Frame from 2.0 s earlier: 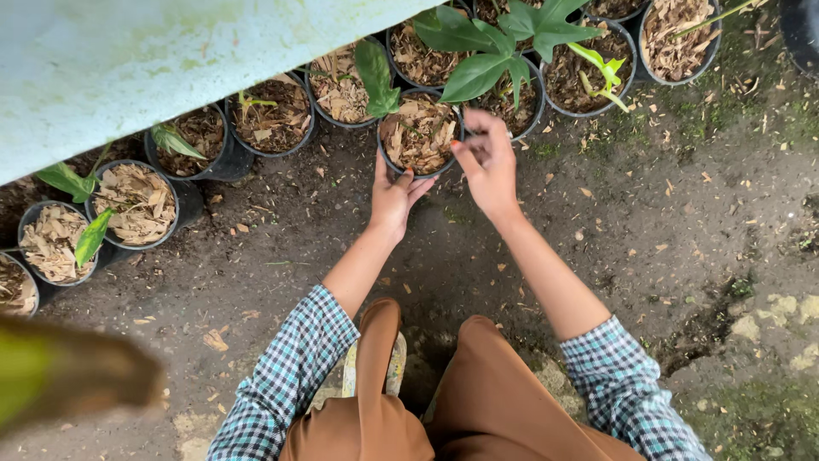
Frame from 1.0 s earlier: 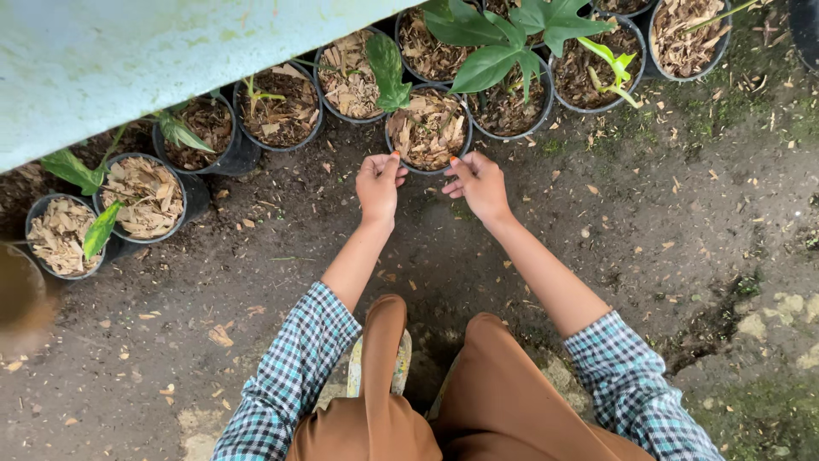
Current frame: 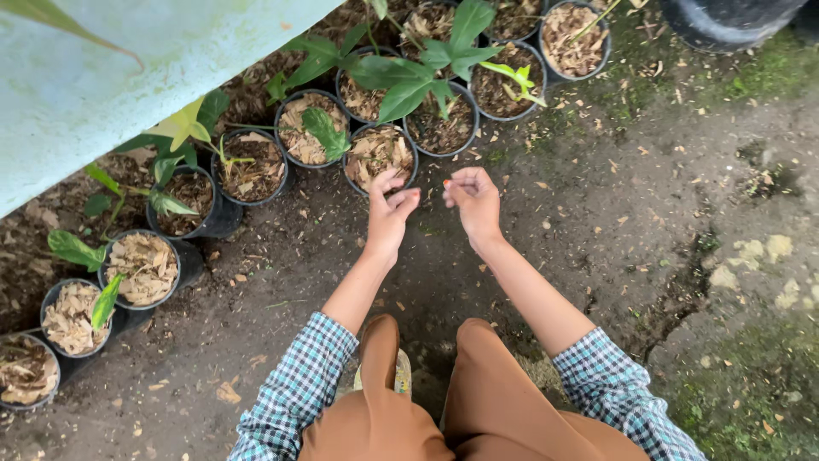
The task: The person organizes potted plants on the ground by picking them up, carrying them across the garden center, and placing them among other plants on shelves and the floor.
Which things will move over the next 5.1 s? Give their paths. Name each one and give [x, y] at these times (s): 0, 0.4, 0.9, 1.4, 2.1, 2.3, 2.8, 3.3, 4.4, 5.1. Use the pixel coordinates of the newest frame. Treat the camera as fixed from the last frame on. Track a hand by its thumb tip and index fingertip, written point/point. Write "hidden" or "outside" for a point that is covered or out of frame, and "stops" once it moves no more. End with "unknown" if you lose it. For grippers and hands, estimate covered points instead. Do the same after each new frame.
left hand: [408, 199]/[394, 181] [429, 175]/[435, 173] [485, 135]/[483, 118] [609, 143]/[617, 137] unknown
right hand: [451, 184]/[454, 180] [492, 178]/[490, 178] [571, 161]/[552, 153] [709, 167]/[682, 152] unknown

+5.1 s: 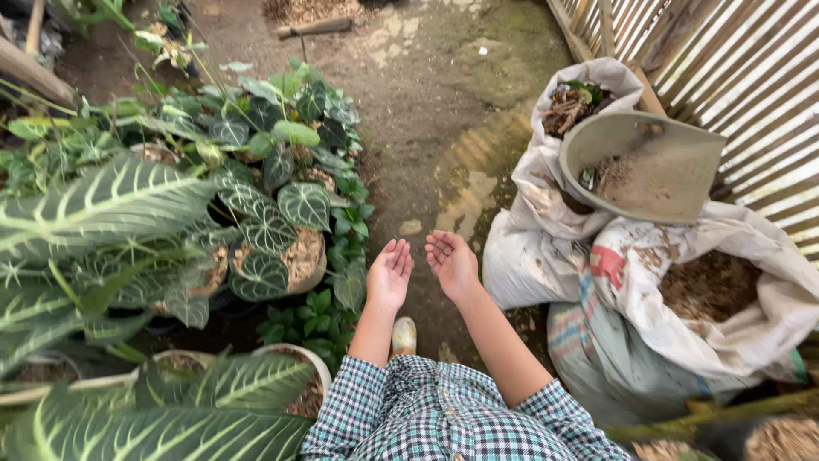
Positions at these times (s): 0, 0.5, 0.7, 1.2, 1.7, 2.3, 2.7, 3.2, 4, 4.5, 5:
left hand: [391, 255]/[392, 243] [366, 161]/[368, 153] [374, 144]/[376, 137] [384, 66]/[385, 62] [359, 17]/[360, 15] outside outside outside outside outside outside
right hand: [450, 235]/[438, 235] [413, 141]/[401, 143] [418, 120]/[406, 123] [424, 33]/[416, 34] outside outside outside outside outside outside outside

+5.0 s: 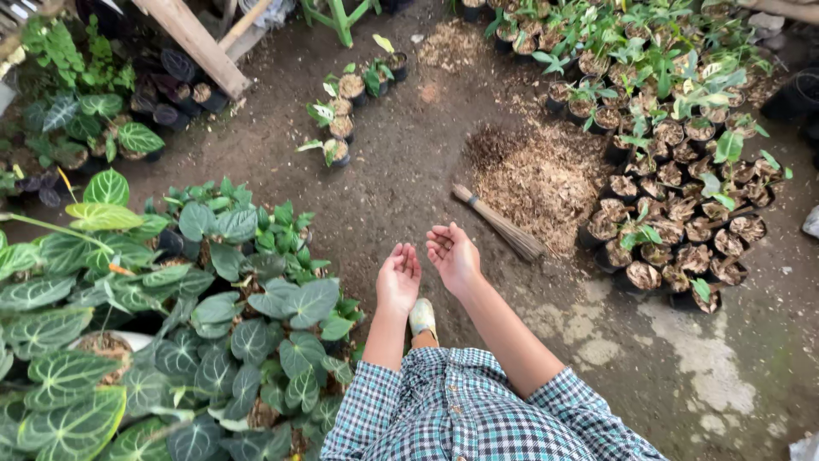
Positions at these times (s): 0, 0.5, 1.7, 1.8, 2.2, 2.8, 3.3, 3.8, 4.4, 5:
left hand: [400, 258]/[399, 246] [369, 187]/[369, 178] [391, 47]/[390, 43] [387, 32]/[387, 27] outside outside outside outside outside outside
right hand: [454, 225]/[437, 230] [422, 150]/[405, 155] [436, 5]/[423, 10] outside outside outside outside outside outside outside

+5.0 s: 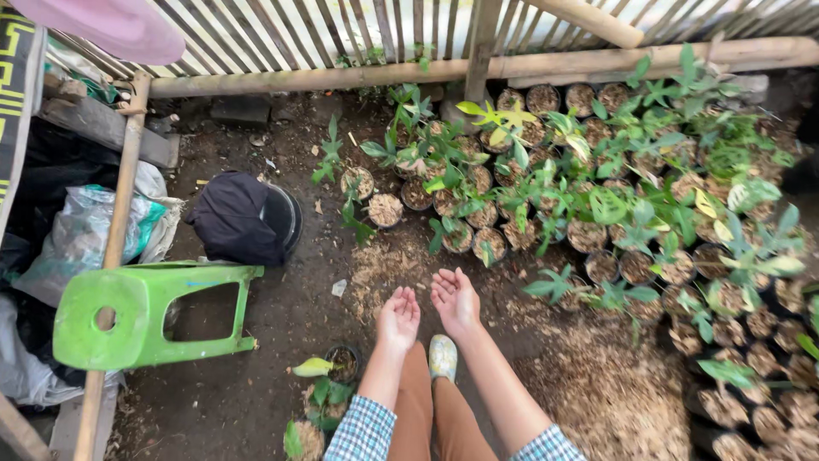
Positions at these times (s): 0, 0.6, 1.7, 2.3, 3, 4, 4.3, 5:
black pot with heaped wood chips and a red-stemmed lobed leaf: [385, 210] [385, 210] [375, 233] [367, 254] stops
gray-rimmed pot with a tall plant with several lobed leaves: [357, 184] [357, 184] [357, 184] [357, 184] [357, 184] [391, 227] [398, 240] [399, 240]
left hand: [402, 302]/[401, 290] [385, 251]/[387, 249] [378, 263]/[378, 258] [361, 271]/[352, 265] [365, 270]/[355, 268] [366, 271]/[357, 269] [366, 272]/[366, 269] [367, 270]/[365, 268]
right hand: [460, 271]/[443, 273] [419, 230]/[409, 232] [384, 246]/[386, 233] [379, 266]/[384, 250] [374, 203]/[373, 206] [400, 236]/[402, 238] [409, 252]/[410, 255] [413, 246]/[416, 245]

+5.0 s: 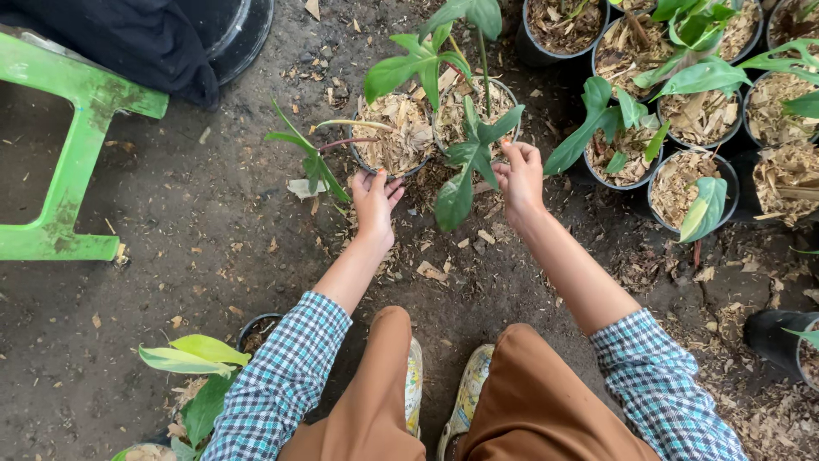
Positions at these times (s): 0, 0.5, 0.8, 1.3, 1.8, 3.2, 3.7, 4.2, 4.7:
left hand: [381, 171]/[375, 167] [382, 180]/[369, 176] [398, 193]/[377, 171] [388, 192]/[375, 149] [381, 194]/[385, 155] [375, 192]/[368, 168] [376, 192]/[366, 162] [389, 189]/[367, 151] [397, 167]/[347, 119]
right hand: [507, 143]/[510, 145] [493, 165]/[511, 166] [441, 201]/[452, 187] [413, 179]/[395, 153] [419, 175]/[400, 142] [384, 183]/[380, 170] [389, 154]/[386, 146] [403, 111]/[380, 90] [395, 114]/[363, 93]

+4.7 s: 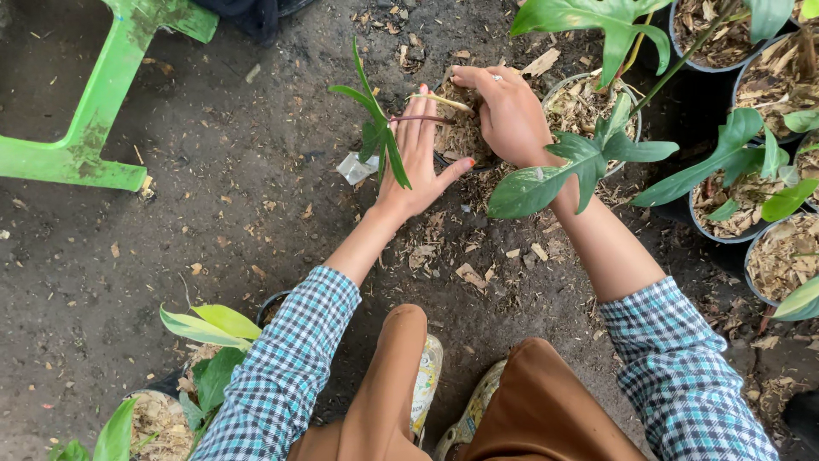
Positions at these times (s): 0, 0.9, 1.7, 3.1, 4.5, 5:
left hand: [471, 162]/[427, 94] [473, 149]/[449, 81] [471, 146]/[444, 78] [473, 140]/[456, 84] [476, 144]/[456, 88] [459, 154]/[419, 106]
right hand: [487, 102]/[458, 71] [510, 96]/[485, 74] [491, 94]/[461, 56] [492, 99]/[465, 64] [478, 104]/[467, 74] [513, 112]/[497, 88]

